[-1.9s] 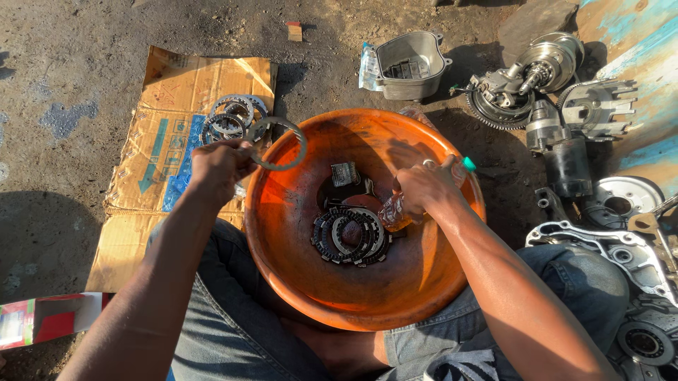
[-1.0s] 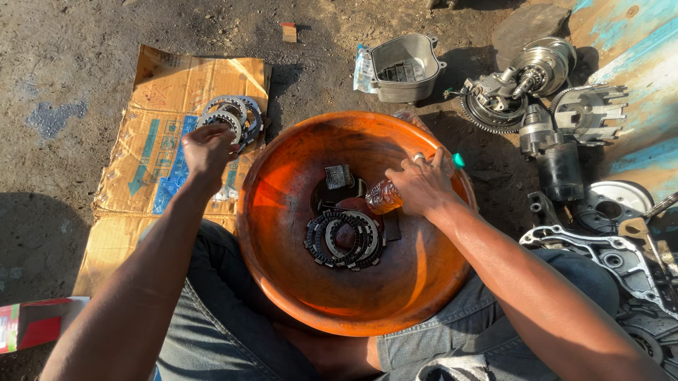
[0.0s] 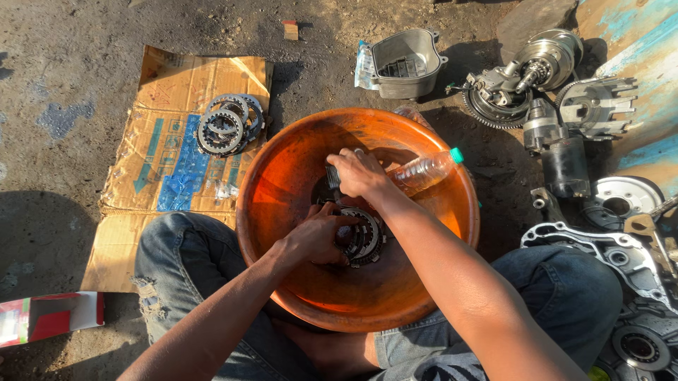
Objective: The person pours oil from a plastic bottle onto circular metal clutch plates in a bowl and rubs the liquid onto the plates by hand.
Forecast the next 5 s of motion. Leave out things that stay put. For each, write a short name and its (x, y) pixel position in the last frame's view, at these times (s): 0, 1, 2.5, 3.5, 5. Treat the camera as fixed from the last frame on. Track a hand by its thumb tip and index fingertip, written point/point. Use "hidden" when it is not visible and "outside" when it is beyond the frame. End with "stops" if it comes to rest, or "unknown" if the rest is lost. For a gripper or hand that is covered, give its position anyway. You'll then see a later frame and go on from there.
dark tabbed clutch friction plate: (350, 233) (338, 213) (321, 197) (311, 195) (337, 210)
small folded piece of sandpaper: (334, 176) (337, 185) (326, 214) (330, 212) (345, 180)
left hand: (343, 267)/(356, 220) (325, 183)/(353, 188) (292, 173)/(325, 175) (278, 173)/(313, 166) (311, 174)/(348, 188)
right hand: (348, 175)/(330, 155) (334, 189)/(346, 175) (322, 225)/(325, 205) (345, 214)/(325, 202) (347, 189)/(356, 179)

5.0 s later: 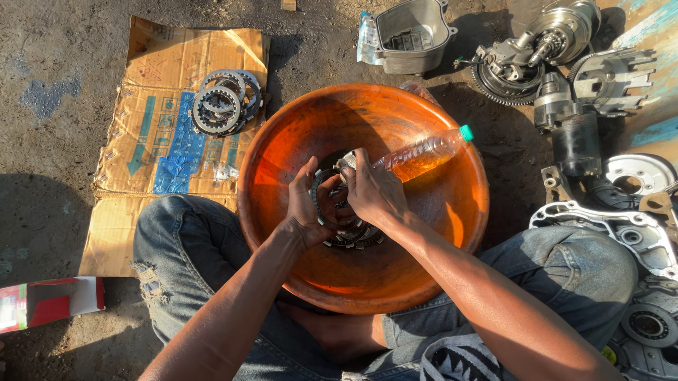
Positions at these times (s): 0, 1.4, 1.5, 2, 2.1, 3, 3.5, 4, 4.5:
dark tabbed clutch friction plate: (338, 195) (322, 188) (325, 189) (336, 181) (331, 183) (312, 188) (320, 189) (334, 193) (330, 191)
small folded piece of sandpaper: (346, 163) (361, 143) (360, 142) hidden hidden hidden (312, 191) (323, 170) (320, 169)
left hand: (310, 156)/(349, 172) (289, 157)/(331, 163) (290, 157)/(332, 164) (300, 173)/(319, 172) (304, 170)/(323, 173) (284, 150)/(336, 163) (292, 153)/(327, 149) (309, 157)/(340, 161) (301, 154)/(338, 154)
right hand: (348, 172)/(357, 161) (363, 146)/(373, 126) (362, 145)/(370, 125) (362, 153)/(364, 159) (361, 154)/(359, 158) (356, 163)/(358, 157) (309, 195)/(322, 202) (320, 178)/(335, 194) (321, 179)/(336, 191)

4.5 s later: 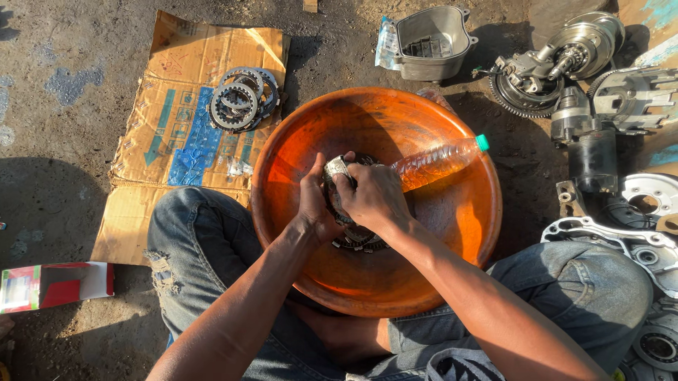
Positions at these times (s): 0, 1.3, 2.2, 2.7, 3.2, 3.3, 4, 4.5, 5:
dark tabbed clutch friction plate: (345, 190) (324, 179) (332, 183) (347, 198) (353, 201) (351, 201) (350, 201) (332, 185) (338, 189)
small folded piece of sandpaper: (337, 168) (356, 194) (372, 173) (371, 169) (365, 167) (346, 175) (351, 172) (387, 195) (403, 218)
left hand: (318, 153)/(356, 154) (300, 155)/(320, 142) (304, 160)/(332, 144) (332, 164)/(359, 162) (333, 159)/(367, 175) (330, 154)/(368, 169) (334, 158)/(369, 171) (304, 153)/(336, 147) (318, 159)/(343, 153)
right hand: (337, 178)/(351, 191) (364, 203)/(372, 204) (371, 184)/(379, 180) (370, 176)/(380, 184) (358, 180)/(365, 185) (346, 183)/(352, 184) (352, 180)/(354, 182) (390, 201)/(395, 208) (438, 173)/(425, 165)

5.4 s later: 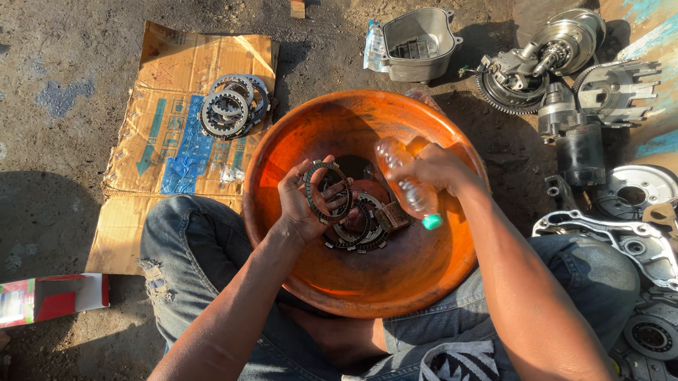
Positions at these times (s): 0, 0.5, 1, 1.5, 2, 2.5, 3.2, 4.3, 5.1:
plastic oil bottle with green cap: (408, 180) (414, 128) (420, 123) (408, 125) (398, 136) (383, 149) (399, 143) (417, 120) (425, 120)
dark tabbed clutch friction plate: (328, 192) (339, 195) (342, 194) (342, 195) (338, 193) (326, 188) (325, 187) (336, 191) (348, 180)
left hand: (305, 162)/(333, 155) (318, 165)/(351, 163) (321, 163)/(355, 166) (321, 163)/(357, 173) (317, 161)/(355, 169) (300, 160)/(337, 160) (292, 160)/(331, 160) (311, 160)/(349, 165) (319, 163)/(342, 189)
right hand: (392, 177)/(408, 174) (404, 130)/(412, 112) (405, 128)/(411, 112) (390, 139)/(402, 108) (380, 153)/(392, 115) (367, 171)/(378, 125) (379, 165)/(386, 132) (401, 129)/(414, 108) (414, 126)/(424, 99)

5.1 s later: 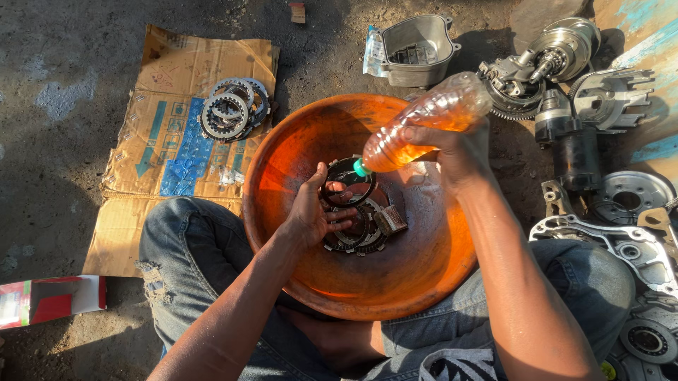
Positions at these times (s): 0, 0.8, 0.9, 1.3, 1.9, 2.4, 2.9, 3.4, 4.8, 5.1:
plastic oil bottle with green cap: (425, 124) (387, 142) (390, 141) (388, 145) (420, 132) (428, 117) (412, 125) (425, 163) (429, 192) (424, 192)
dark tabbed clutch friction plate: (347, 183) (345, 177) (343, 175) (344, 174) (343, 172) (351, 178) (354, 183) (344, 175) (278, 125) (234, 113)
left hand: (319, 166)/(341, 192) (316, 163)/(348, 179) (312, 163)/(347, 176) (311, 164)/(344, 178) (308, 165)/(342, 181) (317, 165)/(349, 188) (326, 169)/(351, 188) (319, 171)/(322, 179) (252, 136)/(256, 140) (208, 125)/(218, 133)
right hand: (414, 130)/(423, 103) (367, 160)/(377, 133) (366, 161)/(376, 135) (368, 165)/(378, 142) (400, 142)/(409, 123) (408, 123)/(423, 103) (396, 129)/(408, 103) (412, 156)/(418, 147) (390, 183)/(397, 157) (384, 187)/(389, 162)

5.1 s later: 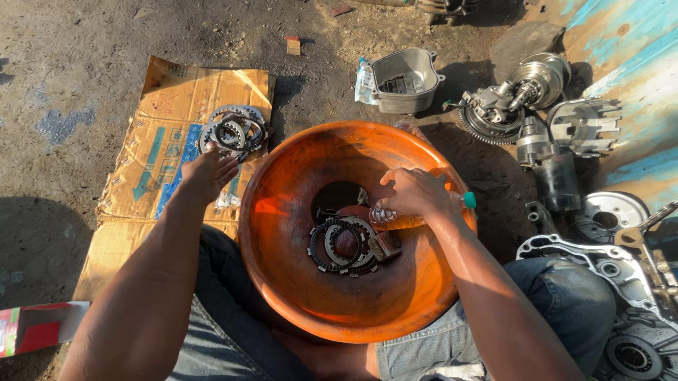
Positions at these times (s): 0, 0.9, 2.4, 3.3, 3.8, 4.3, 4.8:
dark tabbed clutch friction plate: (236, 133) (250, 134) (250, 134) (250, 134) (250, 134) hidden hidden
dark tabbed clutch friction plate: (336, 246) (353, 244) (336, 202) (346, 185) (346, 186) (347, 180) (336, 192)
small folded piece of sandpaper: (383, 246) hidden (362, 180) (359, 168) (357, 168) (363, 174) (367, 188)
left hand: (212, 146)/(221, 153) (347, 278)/(356, 215) (310, 167)/(344, 184) (244, 154)/(243, 160) (227, 144)/(224, 144) (304, 148)/(307, 152) (308, 169)/(344, 169)
right hand: (381, 206)/(385, 182) (403, 232)/(375, 223) (358, 180)/(356, 175) (370, 169)/(369, 169) (368, 168)/(368, 169) (374, 166)/(370, 166) (372, 182)/(363, 173)

